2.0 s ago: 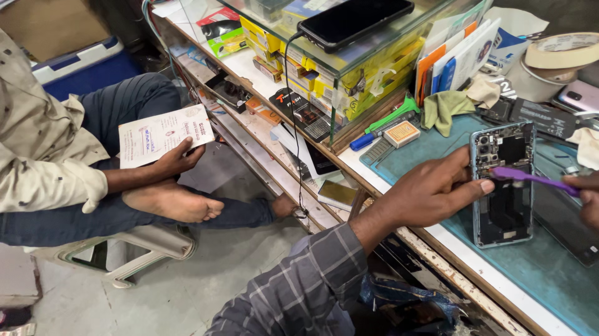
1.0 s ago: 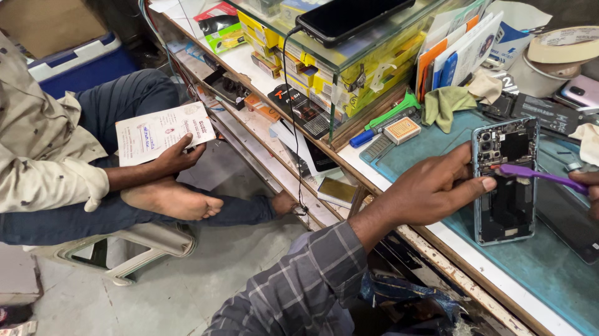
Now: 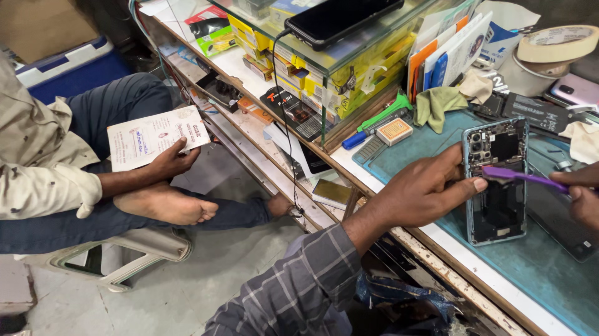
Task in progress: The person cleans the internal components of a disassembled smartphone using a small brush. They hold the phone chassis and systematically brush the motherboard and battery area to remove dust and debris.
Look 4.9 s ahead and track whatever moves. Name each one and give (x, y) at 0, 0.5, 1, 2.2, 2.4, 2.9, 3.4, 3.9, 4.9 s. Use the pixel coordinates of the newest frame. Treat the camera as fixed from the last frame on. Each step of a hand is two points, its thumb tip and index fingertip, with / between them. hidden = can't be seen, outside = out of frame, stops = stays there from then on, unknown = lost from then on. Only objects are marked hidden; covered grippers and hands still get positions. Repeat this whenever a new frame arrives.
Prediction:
opened light-blue smartphone chassis: (495, 181) (495, 182) (490, 185) (493, 186) (494, 185) (496, 188) (498, 188) (502, 190) (520, 198)
small purple brush: (543, 181) (541, 184) (542, 189) (568, 184) outside (564, 187) stops
left hand: (480, 188)/(481, 148) (483, 189)/(483, 148) (479, 187)/(481, 141) (479, 189)/(486, 149) (477, 189)/(482, 148) (481, 195)/(492, 162) (495, 201)/(504, 165) (493, 191)/(510, 163) (528, 196)/(530, 175)
right hand: (525, 197)/(517, 185) (527, 200)/(517, 188) (564, 195)/(556, 179) (585, 192)/(580, 177) outside (516, 206)/(523, 198) (517, 204)/(532, 207) (517, 205)/(530, 205) (514, 214)/(523, 188)

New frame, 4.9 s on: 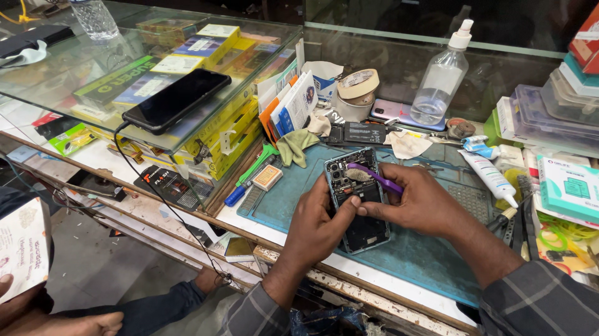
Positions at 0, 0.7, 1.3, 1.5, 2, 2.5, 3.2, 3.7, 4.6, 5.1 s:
small purple brush: (383, 181) (382, 184) (382, 185) (381, 184) (382, 185) (381, 186) (381, 187) (381, 188) (396, 191) (396, 186)
left hand: (356, 197)/(354, 181) (350, 188)/(347, 176) (353, 190)/(350, 172) (349, 189)/(348, 172) (343, 192)/(348, 174) (347, 189)/(348, 174) (350, 187)/(349, 174) (348, 184)/(351, 172) (358, 198)/(349, 169) (362, 201)/(351, 163)
right hand: (362, 211)/(364, 189) (362, 211)/(369, 191) (363, 211)/(371, 190) (362, 211)/(367, 187) (362, 211)/(363, 186) (362, 211)/(364, 185) (363, 212)/(365, 184) (363, 212)/(364, 185) (380, 196)/(376, 184) (379, 192)/(373, 180)

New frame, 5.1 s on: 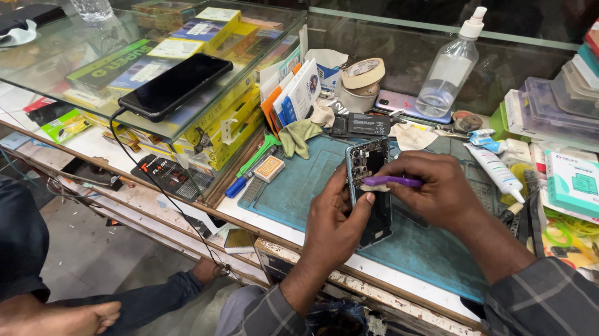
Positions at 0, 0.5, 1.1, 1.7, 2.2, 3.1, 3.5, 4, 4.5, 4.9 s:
small purple brush: (405, 181) (403, 182) (413, 186) (400, 184) (417, 165) (409, 174) (400, 177) (408, 174) (419, 161) (415, 166)
left hand: (370, 196)/(359, 156) (372, 198)/(360, 160) (367, 196)/(354, 160) (365, 191)/(360, 166) (368, 192)/(355, 159) (373, 197)/(359, 164) (371, 197)/(357, 165) (371, 196)/(357, 165) (368, 196)/(346, 162) (370, 199)/(349, 164)
right hand: (387, 187)/(381, 174) (391, 187)/(384, 171) (387, 194)/(378, 169) (377, 207)/(393, 180) (406, 174)/(407, 165) (411, 178)/(416, 172) (403, 181)/(409, 174) (411, 180)/(414, 172) (404, 191)/(408, 186) (400, 196)/(405, 192)

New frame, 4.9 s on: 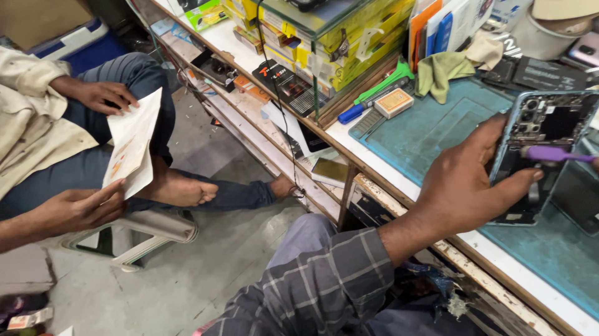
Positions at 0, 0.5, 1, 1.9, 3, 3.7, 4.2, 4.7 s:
small purple brush: (582, 158) (579, 161) (567, 153) outside outside outside outside outside
left hand: (532, 177)/(516, 124) (536, 177)/(516, 125) (537, 173)/(515, 134) (540, 178)/(538, 127) stops
right hand: (535, 187)/(545, 185) (534, 189)/(544, 187) (522, 174)/(533, 172) outside outside outside outside outside

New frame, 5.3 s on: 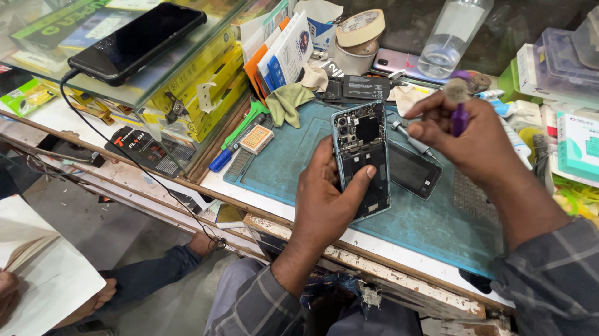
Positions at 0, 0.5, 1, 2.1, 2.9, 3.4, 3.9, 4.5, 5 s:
opened light-blue smartphone chassis: (362, 161) (371, 161) (372, 163) (374, 165) (374, 166) (376, 167) (376, 166) (377, 166) (369, 163)
small purple brush: (460, 108) (419, 125) (413, 115) (409, 141) (411, 145) (409, 145) (405, 149) (404, 144) (403, 137)
left hand: (370, 168)/(359, 137) (375, 175)/(362, 135) (376, 175)/(365, 138) (360, 163)/(366, 141) (364, 161)/(369, 145) (363, 157)/(370, 143) (363, 156)/(372, 149) (368, 157)/(375, 138) (359, 156)/(364, 142)
right hand: (409, 132)/(411, 119) (380, 156)/(382, 143) (379, 155)/(375, 135) (383, 158)/(383, 147) (387, 160)/(386, 149) (387, 159)/(381, 145) (385, 162)/(378, 142) (385, 158)/(376, 140) (382, 154)/(384, 149)

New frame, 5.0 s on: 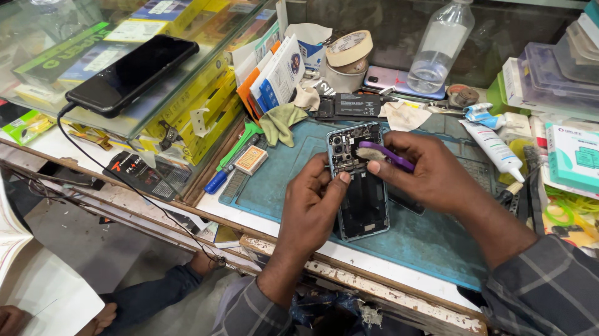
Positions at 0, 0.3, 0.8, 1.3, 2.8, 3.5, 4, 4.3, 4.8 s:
opened light-blue smartphone chassis: (358, 180) (354, 180) (354, 183) (348, 183) (357, 173) (356, 178) (354, 186) (352, 188) (348, 188)
small purple brush: (390, 154) (389, 164) (394, 172) (388, 177) (387, 148) (373, 169) (375, 194) stops
left hand: (346, 175)/(351, 161) (338, 173)/(344, 160) (330, 171)/(341, 153) (323, 168)/(336, 156) (341, 186)/(344, 152) (347, 186)/(335, 147) (354, 209)/(338, 140) (350, 210)/(343, 147) (351, 200)/(338, 151)
right hand: (371, 171)/(373, 165) (371, 177)/(369, 153) (369, 186)/(361, 155) (364, 191)/(354, 158) (365, 163)/(363, 138) (363, 214)/(349, 145) (357, 232)/(354, 115) (356, 233)/(352, 116) (357, 229)/(342, 134)

